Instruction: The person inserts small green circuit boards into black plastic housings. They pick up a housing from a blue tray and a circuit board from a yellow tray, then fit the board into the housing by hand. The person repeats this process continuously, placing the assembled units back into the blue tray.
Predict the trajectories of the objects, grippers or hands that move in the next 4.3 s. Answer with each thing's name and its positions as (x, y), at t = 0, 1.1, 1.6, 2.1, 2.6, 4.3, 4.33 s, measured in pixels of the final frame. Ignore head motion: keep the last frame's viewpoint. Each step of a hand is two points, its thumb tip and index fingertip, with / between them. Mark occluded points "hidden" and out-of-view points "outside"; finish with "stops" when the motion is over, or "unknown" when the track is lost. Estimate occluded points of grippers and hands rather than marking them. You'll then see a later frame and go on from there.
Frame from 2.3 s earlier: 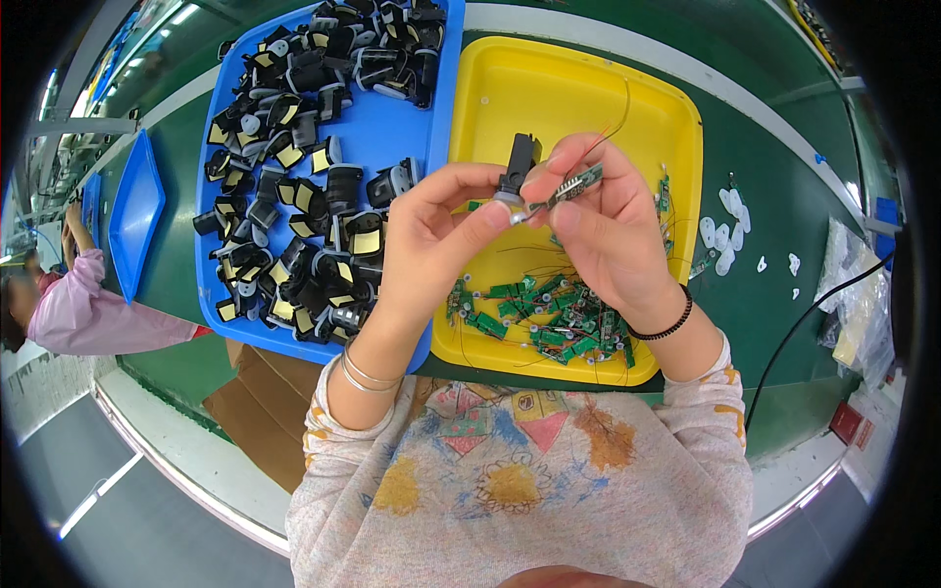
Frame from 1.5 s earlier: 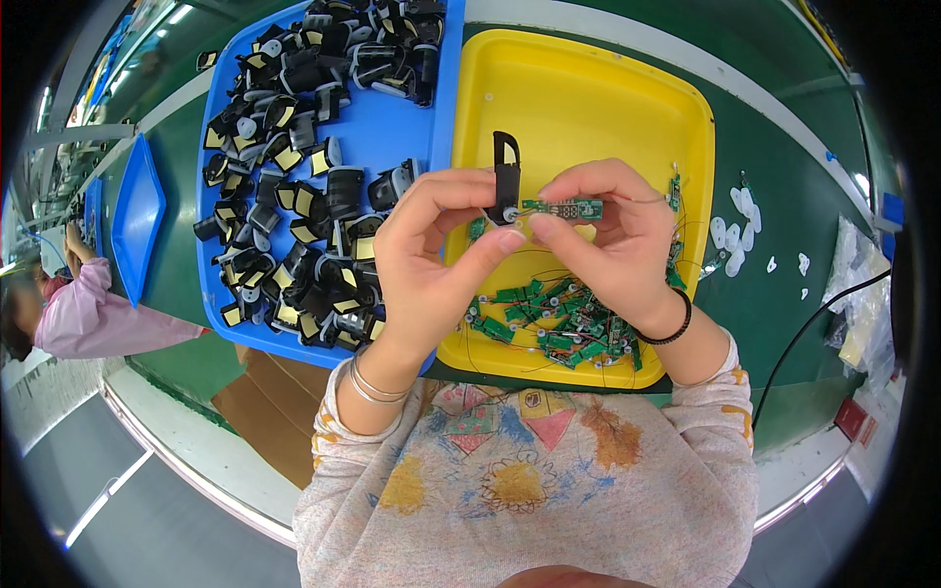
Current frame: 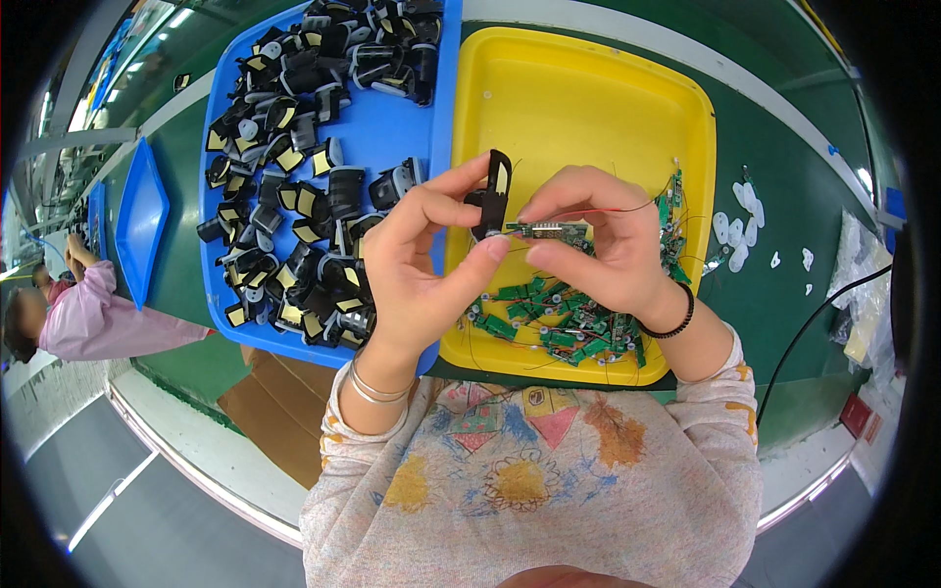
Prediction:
black plastic housing with grey cap: (493, 194) (491, 207) (496, 209) (502, 207) (497, 208) outside outside
green circuit board with wires: (554, 232) (530, 217) (525, 215) (521, 220) (516, 232) hidden hidden
black plastic housing with grey cap: (326, 156) (326, 156) (326, 156) (326, 156) (326, 156) (472, 172) (487, 183)
left hand: (501, 243)/(475, 218) (508, 244)/(473, 166) (516, 242)/(480, 168) (515, 242)/(494, 172) (499, 248)/(487, 183) (464, 218)/(457, 181) (475, 231)/(469, 197)
right hand: (531, 248)/(532, 216) (539, 227)/(539, 208) (537, 227)/(536, 208) (530, 233)/(539, 233) (527, 253)/(535, 240) (528, 233)/(510, 219) (534, 234)/(510, 225)

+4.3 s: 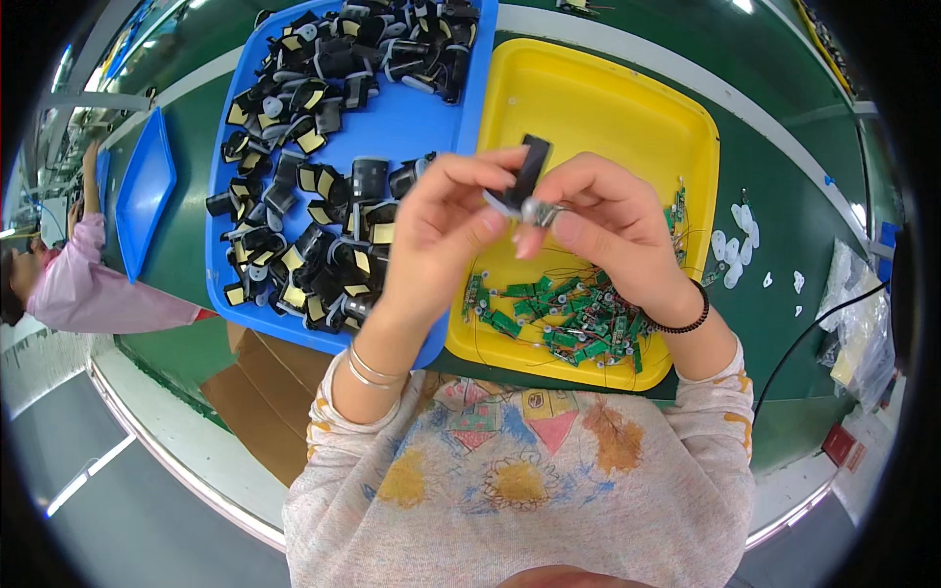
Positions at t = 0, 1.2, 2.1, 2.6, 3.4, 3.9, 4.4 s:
black plastic housing with grey cap: (522, 175) (547, 189) (553, 198) (536, 217) (520, 212) (523, 201) (527, 201)
green circuit board with wires: (544, 213) (591, 243) (579, 231) (568, 248) (547, 229) (551, 216) (550, 214)
left hand: (505, 219)/(503, 186) (541, 252)/(526, 214) (536, 250)/(532, 219) (537, 267)/(522, 189) (526, 239)/(507, 177) (526, 232)/(502, 168) (538, 237)/(505, 172)
right hand: (566, 221)/(544, 212) (559, 238)/(580, 232) (557, 242)/(562, 231) (552, 258)/(561, 246) (558, 228)/(546, 210) (566, 228)/(560, 209) (562, 225)/(561, 208)

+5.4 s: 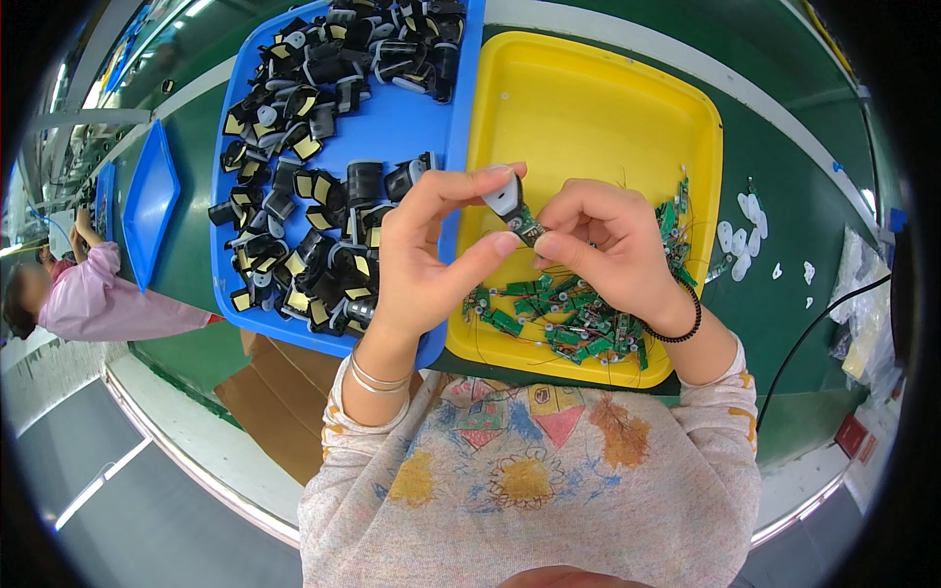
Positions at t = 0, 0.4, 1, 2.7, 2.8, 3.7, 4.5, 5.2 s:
black plastic housing with grey cap: (507, 203) (482, 206) outside hidden hidden hidden hidden hidden
green circuit board with wires: (525, 226) (505, 231) hidden hidden hidden hidden hidden hidden
black plastic housing with grey cap: (365, 182) (365, 182) (365, 182) (392, 170) (389, 165) (539, 198) (532, 193) (535, 204)
green circuit board with wires: hidden hidden hidden (588, 148) (586, 154) (593, 208) (598, 238) (586, 253)
green circuit board with wires: hidden hidden hidden (623, 124) (611, 123) (549, 130) stops
left hand: (512, 248)/(494, 168) (528, 239)/(513, 162) (373, 181)/(333, 158) (414, 178)/(387, 143) (416, 174)/(388, 140) (534, 251)/(531, 211) (542, 243)/(524, 212) (532, 247)/(516, 222)
right hand: (538, 245)/(542, 234) (525, 245)/(524, 230) (599, 6)/outside (607, 134)/(594, 148) (604, 138)/(590, 151) (574, 229)/(580, 196) (552, 234)/(571, 223) (541, 253)/(559, 243)

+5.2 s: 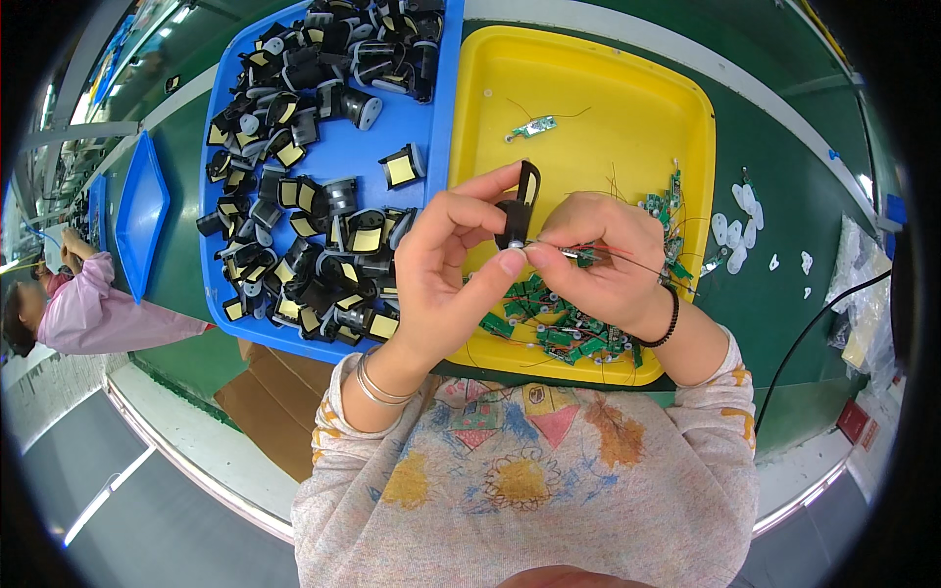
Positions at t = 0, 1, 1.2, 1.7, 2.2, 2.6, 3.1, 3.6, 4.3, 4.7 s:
black plastic housing with grey cap: (519, 206) (516, 213) (508, 219) (487, 237) (503, 196) (495, 210) (504, 212) (504, 196) (491, 211) outside
green circuit board with wires: (573, 254) (558, 231) (551, 241) (549, 248) (528, 227) (537, 226) (537, 222) (519, 221) (513, 236) hidden
left hand: (517, 251)/(500, 225) (520, 261)/(501, 205) (523, 270)/(502, 182) (507, 265)/(472, 203) (506, 246)/(479, 175) (489, 228)/(484, 169) (517, 241)/(496, 173) (511, 245)/(498, 168) (522, 249)/(501, 155) (415, 174)/(385, 132)
right hand: (527, 256)/(546, 245) (536, 243)/(542, 226) (530, 253)/(537, 237) (530, 270)/(530, 241) (538, 238)/(534, 219) (546, 231)/(544, 212) (546, 232)/(544, 202) (530, 238)/(533, 225) (532, 247)/(531, 239) (608, 24)/(611, 12)

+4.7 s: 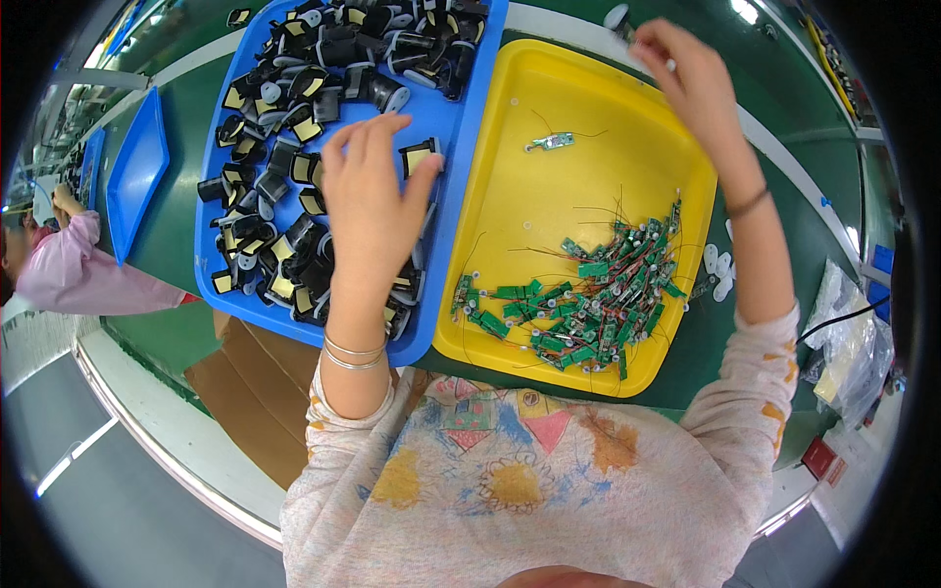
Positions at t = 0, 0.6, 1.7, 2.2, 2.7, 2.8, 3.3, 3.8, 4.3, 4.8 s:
black plastic housing with grey cap: (421, 157) (420, 169) (541, 204) (539, 205) (538, 204) (540, 204) (538, 207) (514, 202) (503, 205) (490, 220)
green circuit board with wires: (553, 141) (553, 141) (575, 249) (577, 250) (572, 252) (573, 253) (554, 241) (524, 236) stops
left hand: (432, 169)/(411, 123) (425, 177)/(423, 158) (525, 254)/(519, 214) (526, 260)/(518, 220) (522, 251)/(517, 216) (523, 250)/(520, 215) (515, 244)/(516, 214) (518, 248)/(497, 216) (517, 254)/(483, 231) (499, 243)/(502, 181)
right hand: (635, 55)/(640, 44) (580, 103)/(569, 78) (544, 249)/(552, 235) (545, 249)/(555, 239) (539, 249)/(552, 238) (539, 251)/(552, 240) (529, 251)/(532, 246) (535, 240)/(531, 231) (536, 246)/(535, 232) (532, 242)/(529, 227)

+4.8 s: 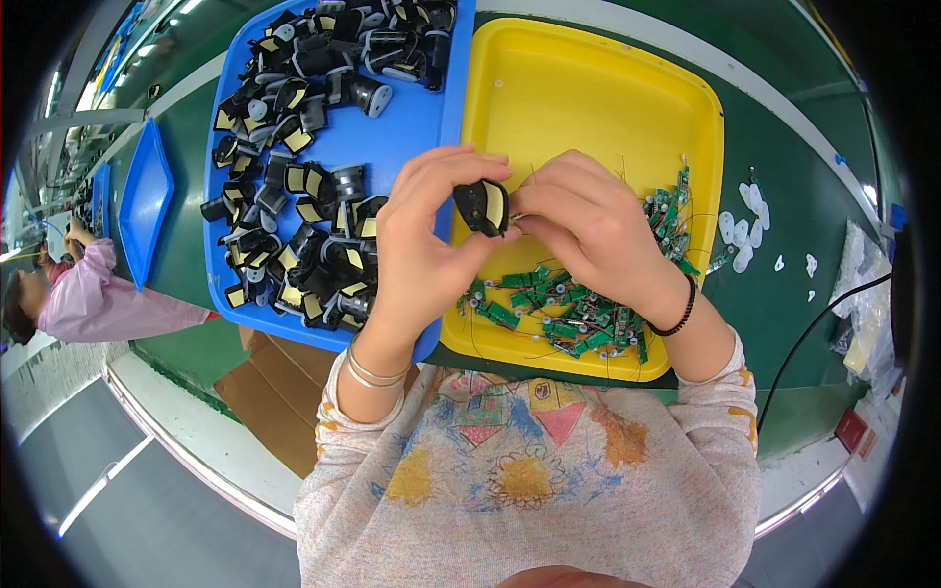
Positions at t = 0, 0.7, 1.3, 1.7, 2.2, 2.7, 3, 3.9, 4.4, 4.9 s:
black plastic housing with grey cap: (482, 207) (486, 195) (499, 194) (501, 193) (506, 194) (511, 182) (500, 194) (492, 200) (488, 222) outside
green circuit board with wires: (516, 218) (515, 217) (528, 219) (537, 208) (534, 209) (520, 209) (510, 223) (507, 234) hidden hidden
left hand: (499, 230)/(492, 166) (523, 228)/(497, 170) (485, 197)/(489, 151) (500, 216)/(492, 155) (505, 217)/(496, 156) (514, 225)/(513, 153) (505, 233)/(507, 166) (517, 249)/(511, 159) (527, 261)/(518, 181) (370, 186)/(340, 172)
right hand: (530, 226)/(525, 211) (538, 224)/(531, 204) (535, 232)/(538, 212) (539, 214)/(542, 195) (538, 219)/(538, 209) (528, 225)/(542, 216) (519, 240)/(537, 225) (519, 255)/(531, 236) (521, 262)/(529, 244) outside

